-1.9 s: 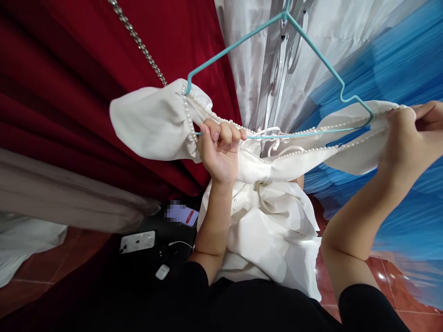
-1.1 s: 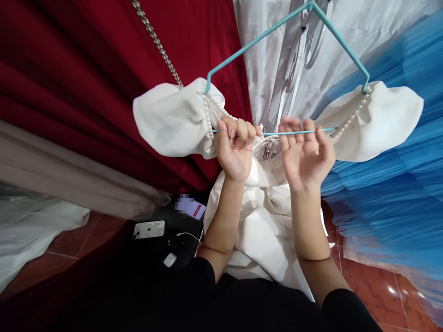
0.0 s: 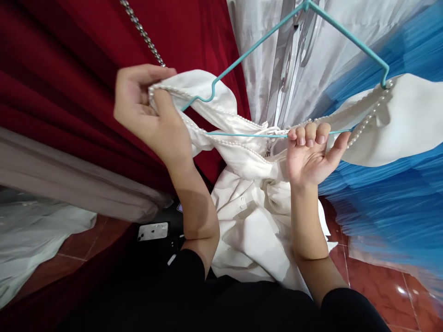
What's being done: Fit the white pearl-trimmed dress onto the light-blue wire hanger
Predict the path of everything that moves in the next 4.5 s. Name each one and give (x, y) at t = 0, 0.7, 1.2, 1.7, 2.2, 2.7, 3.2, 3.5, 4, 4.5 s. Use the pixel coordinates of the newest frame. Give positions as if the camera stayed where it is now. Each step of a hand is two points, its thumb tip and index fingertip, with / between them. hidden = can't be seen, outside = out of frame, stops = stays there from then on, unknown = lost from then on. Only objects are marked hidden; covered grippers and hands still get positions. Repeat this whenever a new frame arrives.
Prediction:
white pearl-trimmed dress: (256, 189) (261, 199) (268, 199) (269, 198) (266, 202) (258, 203) (251, 203) (255, 203) (263, 202) (269, 196)
light-blue wire hanger: (291, 83) (274, 84) (265, 82) (262, 84) (276, 83) (296, 82) (297, 81) (299, 82) (298, 84) (289, 84)
left hand: (159, 93)/(170, 77) (257, 144)/(255, 133) (238, 129)/(245, 135) (238, 129)/(245, 136) (244, 131)/(250, 134) (203, 146)/(203, 140) (174, 82)/(181, 68) (238, 109)/(238, 101) (229, 120)/(242, 138) (212, 116)/(228, 146)
right hand: (359, 125)/(319, 146) (341, 123)/(310, 141) (344, 126)/(355, 115) (397, 88)/(395, 78) (295, 154)/(295, 148) (302, 137)/(293, 132) (302, 138)/(292, 135) (300, 137)/(292, 134) (298, 138)/(290, 139) (386, 140)/(402, 131)

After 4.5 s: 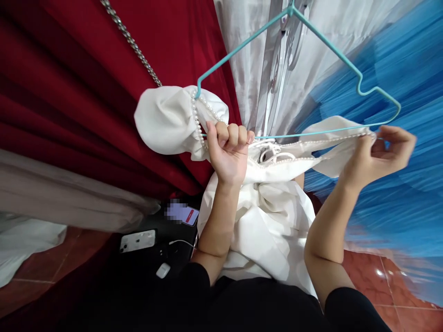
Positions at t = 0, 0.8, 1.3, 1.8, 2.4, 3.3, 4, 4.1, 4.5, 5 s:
white pearl-trimmed dress: (263, 194) (262, 193) (257, 191) (250, 193) (251, 188) (256, 198) (262, 198) (263, 200) (262, 202) (254, 202)
light-blue wire hanger: (280, 85) (274, 85) (280, 81) (283, 87) (283, 83) (266, 85) (268, 83) (273, 83) (276, 86) (291, 85)
left hand: (204, 115)/(221, 145) (201, 116)/(222, 146) (205, 117)/(232, 139) (210, 147)/(205, 133) (140, 81)/(143, 89) (218, 129)/(225, 130) (213, 124)/(221, 127) (216, 124)/(223, 128) (229, 133)/(234, 133) (160, 139)/(154, 127)
right hand: (365, 139)/(378, 130) (340, 97)/(344, 95) (309, 127)/(298, 120) (328, 127)/(310, 139) (330, 126)/(307, 140) (317, 137)/(313, 136) (379, 115)/(379, 108) (350, 135)/(349, 131) (285, 146)/(281, 134) (289, 137)/(284, 131)

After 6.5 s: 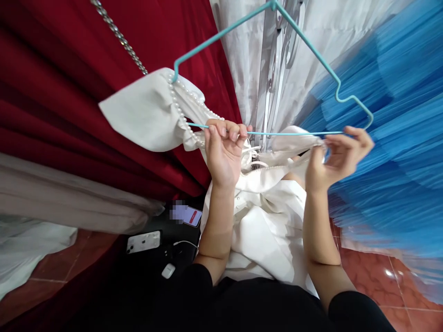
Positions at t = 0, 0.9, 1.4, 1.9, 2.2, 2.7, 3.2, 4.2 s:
white pearl-trimmed dress: (260, 196) (262, 195) (257, 197) (241, 195) (239, 192) (254, 199) (264, 194) (262, 202)
light-blue wire hanger: (264, 83) (263, 84) (269, 85) (280, 87) (276, 86) (260, 87) (255, 86) (284, 85)
left hand: (214, 120)/(224, 137) (218, 128)/(229, 145) (247, 152)/(260, 140) (187, 114)/(194, 90) (120, 110)/(116, 97) (233, 142)/(239, 133) (225, 134)/(224, 131) (233, 133)/(230, 133)
right hand: (336, 144)/(345, 137) (296, 138)/(293, 122) (268, 133)/(263, 135) (271, 137)/(267, 132) (270, 135)/(268, 130) (270, 137)/(267, 131) (349, 101)/(354, 80) (289, 153)/(282, 150)

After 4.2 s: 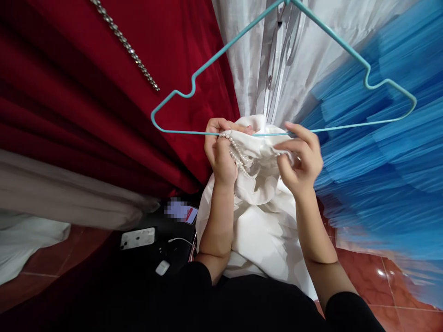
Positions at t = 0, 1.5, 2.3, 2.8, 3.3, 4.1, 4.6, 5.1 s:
white pearl-trimmed dress: (258, 201) (251, 202) (255, 194) (258, 189) (260, 190) (250, 193) (246, 193) (249, 196)
light-blue wire hanger: (284, 81) (286, 82) (268, 77) (265, 77) (261, 79) (275, 82) (280, 76) (274, 82)
left hand: (229, 130)/(227, 130) (217, 100)/(207, 92) (208, 111)/(216, 130) (202, 110)/(213, 132) (199, 108)/(212, 128) (220, 125)/(234, 133) (189, 100)/(184, 75) (200, 136)/(194, 128)
right hand: (287, 153)/(280, 150) (284, 143)/(275, 142) (335, 139)/(338, 130) (383, 100)/(390, 97) (360, 95)/(364, 89) (315, 124)/(300, 139) (318, 119)/(299, 142) (311, 123)/(289, 139)

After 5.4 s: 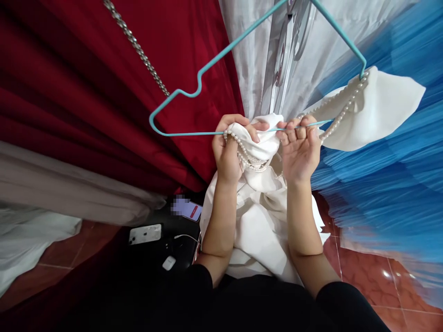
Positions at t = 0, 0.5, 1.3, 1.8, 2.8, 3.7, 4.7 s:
white pearl-trimmed dress: (262, 196) (266, 195) (264, 198) (253, 199) (261, 195) (263, 191) (258, 193)
light-blue wire hanger: (277, 78) (268, 76) (283, 75) (294, 74) (290, 76) (272, 75) (285, 78)
left hand: (237, 122)/(245, 123) (231, 117)/(236, 122) (239, 118)/(243, 122) (166, 138)/(157, 127) (249, 122)/(262, 126) (231, 114)/(235, 133) (241, 124)/(252, 134)
right hand: (310, 126)/(294, 126) (348, 95)/(361, 65) (288, 144)/(286, 126) (295, 137)/(287, 122) (289, 143)/(283, 126) (387, 85)/(387, 61) (323, 131)/(303, 137)

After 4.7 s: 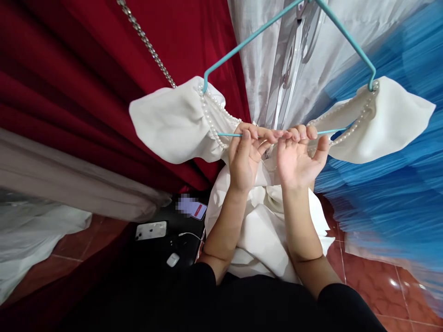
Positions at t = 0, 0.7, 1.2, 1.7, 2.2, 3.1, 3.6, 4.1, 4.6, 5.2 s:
white pearl-trimmed dress: (263, 194) (258, 190) (257, 195) (266, 198) (271, 194) (266, 202) (254, 201) (258, 201) (263, 200) (267, 197)
light-blue wire hanger: (292, 81) (297, 81) (281, 82) (268, 78) (269, 77) (287, 81) (296, 78) (293, 80) (309, 79) (304, 79)
left hand: (248, 126)/(258, 136) (182, 100)/(192, 78) (214, 136)/(205, 133) (242, 129)/(240, 129) (238, 127)/(237, 129) (250, 137)/(247, 133) (152, 123)/(135, 101) (126, 90)/(132, 71) (234, 91)/(223, 71) (256, 125)/(265, 131)
right hand: (330, 133)/(310, 139) (339, 130)/(311, 142) (335, 125)/(313, 139) (322, 128)/(308, 131) (373, 94)/(369, 76) (298, 137)/(292, 129) (303, 139)/(299, 132) (300, 140)/(298, 134) (302, 142)/(297, 132) (302, 139)/(296, 130)

